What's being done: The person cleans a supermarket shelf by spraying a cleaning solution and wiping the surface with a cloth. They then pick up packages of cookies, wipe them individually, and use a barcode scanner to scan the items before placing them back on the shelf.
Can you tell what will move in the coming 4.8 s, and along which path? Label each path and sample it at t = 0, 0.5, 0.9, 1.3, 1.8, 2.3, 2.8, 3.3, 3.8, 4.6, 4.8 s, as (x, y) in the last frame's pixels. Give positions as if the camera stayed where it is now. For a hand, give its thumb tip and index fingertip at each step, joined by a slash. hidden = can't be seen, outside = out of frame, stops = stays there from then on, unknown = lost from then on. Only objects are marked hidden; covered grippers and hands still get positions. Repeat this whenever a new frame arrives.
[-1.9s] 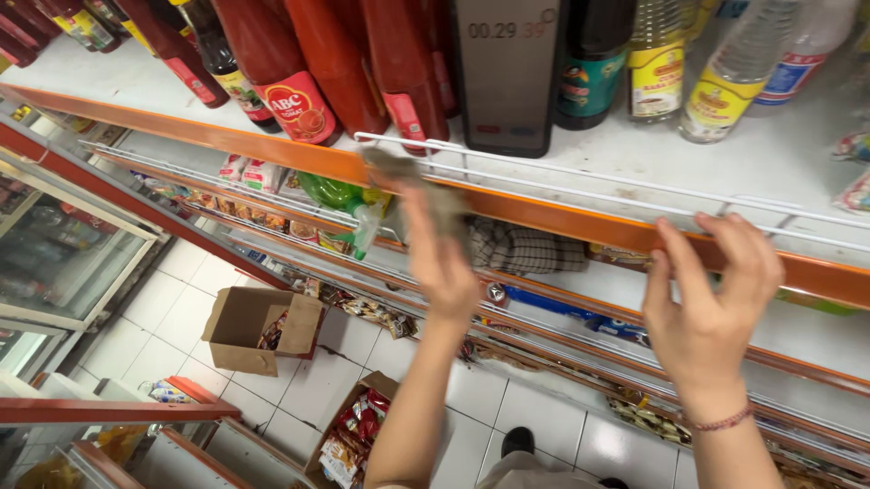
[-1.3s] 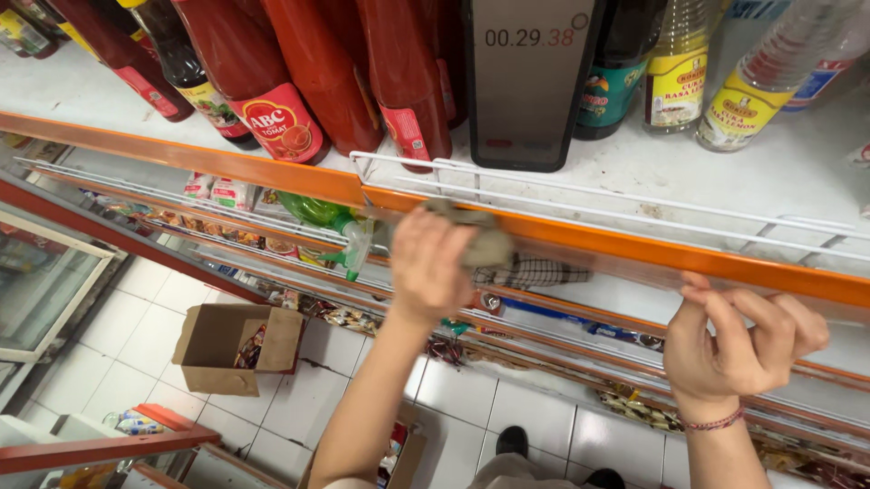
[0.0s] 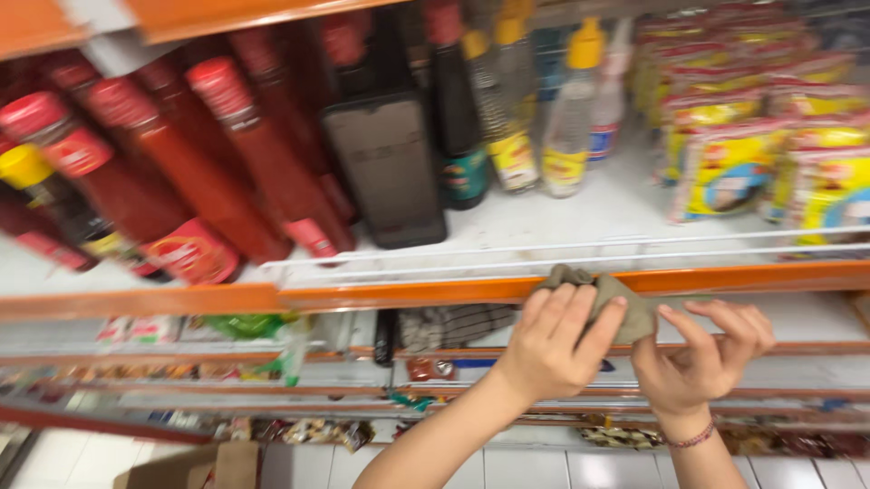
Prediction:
olive green cloth: (598, 299) outside outside outside outside outside outside (688, 371) (477, 374) (387, 375) (344, 373)
black barcode scanner: (386, 336) (386, 336) (386, 336) (386, 336) (386, 336) (386, 336) (386, 336) (386, 336) (386, 336) (386, 336) (319, 337)
left hand: (601, 330)/(615, 297) outside outside outside outside (867, 368)/outside outside (676, 378)/(712, 363) (495, 388)/(496, 363) (390, 381)/(391, 364) (349, 388)/(345, 364)
right hand: (657, 317)/(661, 309) outside outside outside outside outside outside outside (702, 390)/(701, 382) (550, 404)/(546, 395) (538, 410)/(532, 374)

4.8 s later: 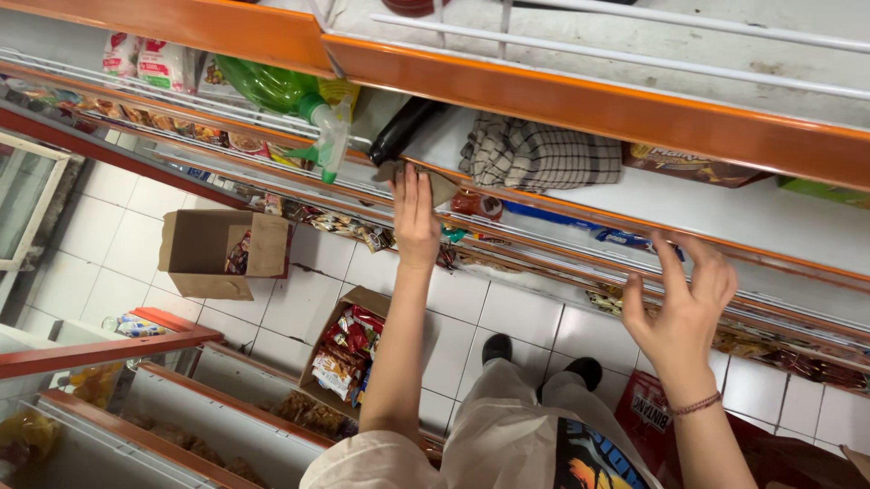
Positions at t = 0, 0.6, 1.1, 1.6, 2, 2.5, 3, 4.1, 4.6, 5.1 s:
olive green cloth: (419, 181) (607, 221) (460, 209) (533, 223) (463, 206) (715, 260) outside outside outside outside
left hand: (421, 198)/(422, 171) (582, 274)/(613, 242) (463, 236)/(475, 209) (531, 249)/(559, 219) (466, 240)/(485, 203) (724, 290)/(762, 257) outside outside outside outside
right hand: (638, 281)/(653, 242) (608, 290)/(630, 253) (612, 292)/(627, 253) (613, 288)/(628, 250) (620, 284)/(635, 247) (761, 323)/(803, 290) outside outside outside outside

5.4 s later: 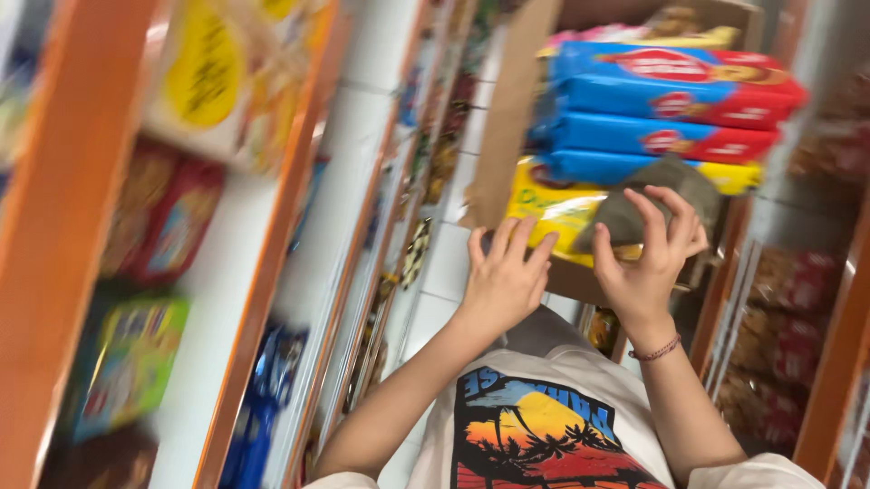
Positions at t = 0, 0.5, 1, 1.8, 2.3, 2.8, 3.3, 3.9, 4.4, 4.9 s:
left hand: (544, 267)/(552, 235) (337, 445)/(328, 424) outside outside outside outside outside unknown
right hand: (601, 229)/(628, 195) (351, 367)/(327, 350) outside outside (392, 461)/(353, 423) outside outside unknown

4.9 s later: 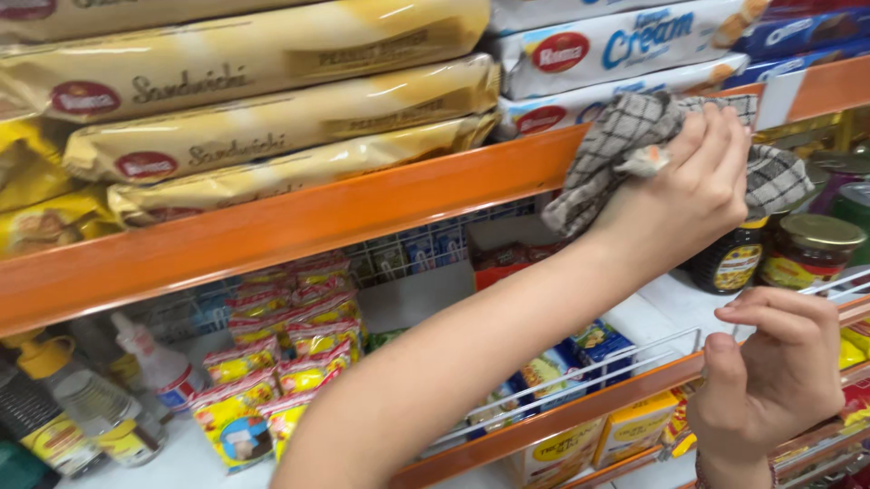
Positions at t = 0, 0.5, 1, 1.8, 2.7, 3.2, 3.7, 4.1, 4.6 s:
checkered cloth: (673, 163) (297, 251) outside outside outside outside outside outside outside
left hand: (719, 168)/(728, 113) (324, 273)/(331, 200) outside unknown
right hand: (713, 330)/(724, 317) (471, 331)/(476, 316) (99, 436)/(58, 432) (33, 295)/(32, 270) (55, 295)/(64, 301) (153, 313)/(139, 309) (202, 288)/(214, 270) (169, 288)/(165, 286) (108, 320)/(84, 317)

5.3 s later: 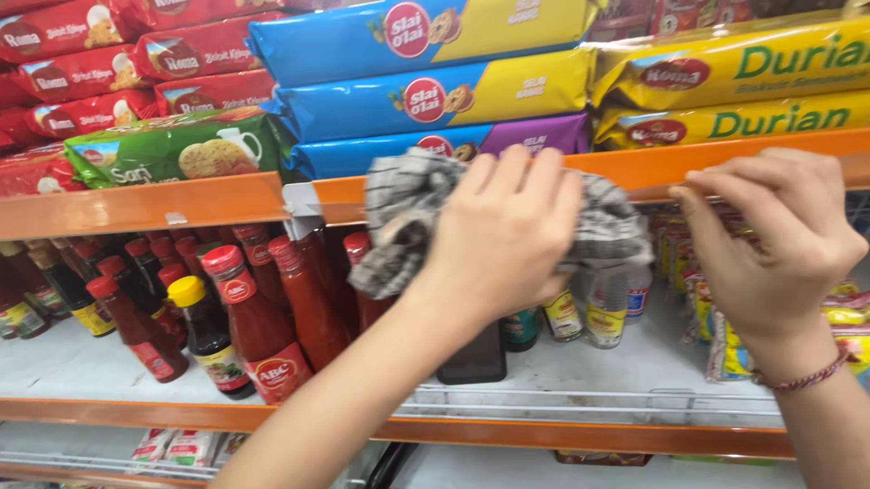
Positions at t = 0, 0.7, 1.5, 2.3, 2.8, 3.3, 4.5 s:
checkered cloth: (496, 224) outside outside outside outside (699, 181) (843, 405)
left hand: (545, 247)/(553, 191) outside outside outside outside (766, 188)/(813, 126) outside
right hand: (697, 193)/(706, 187) outside outside outside outside outside outside

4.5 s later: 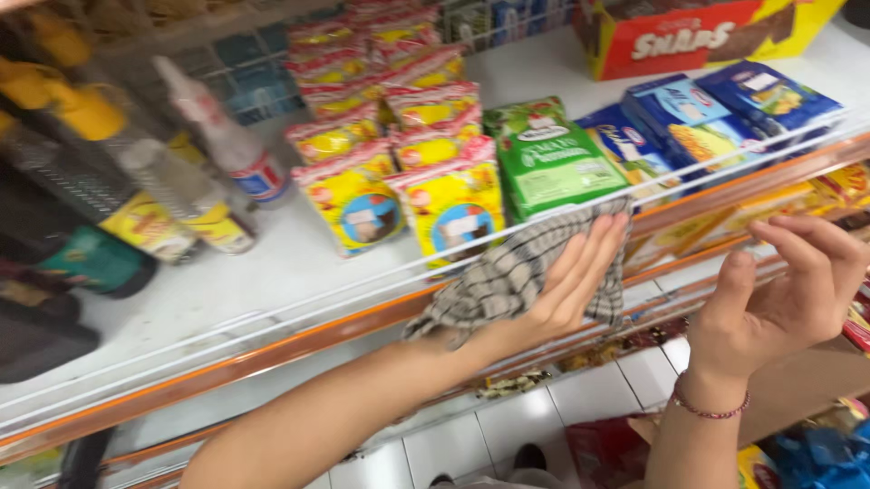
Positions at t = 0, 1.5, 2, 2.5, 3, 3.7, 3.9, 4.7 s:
checkered cloth: (530, 272) (554, 270) (186, 416) outside outside outside outside (232, 460)
left hand: (581, 268)/(610, 220) (603, 271)/(644, 228) (269, 376)/(280, 359) outside outside/(185, 458) outside/(147, 472) outside (285, 443)/(274, 389)
right hand: (737, 240)/(753, 230) (695, 257)/(706, 241) (360, 401)/(358, 383) (279, 391)/(245, 388) (306, 411)/(312, 407) (295, 401)/(289, 419) (293, 406)/(288, 424) (405, 390)/(412, 399)

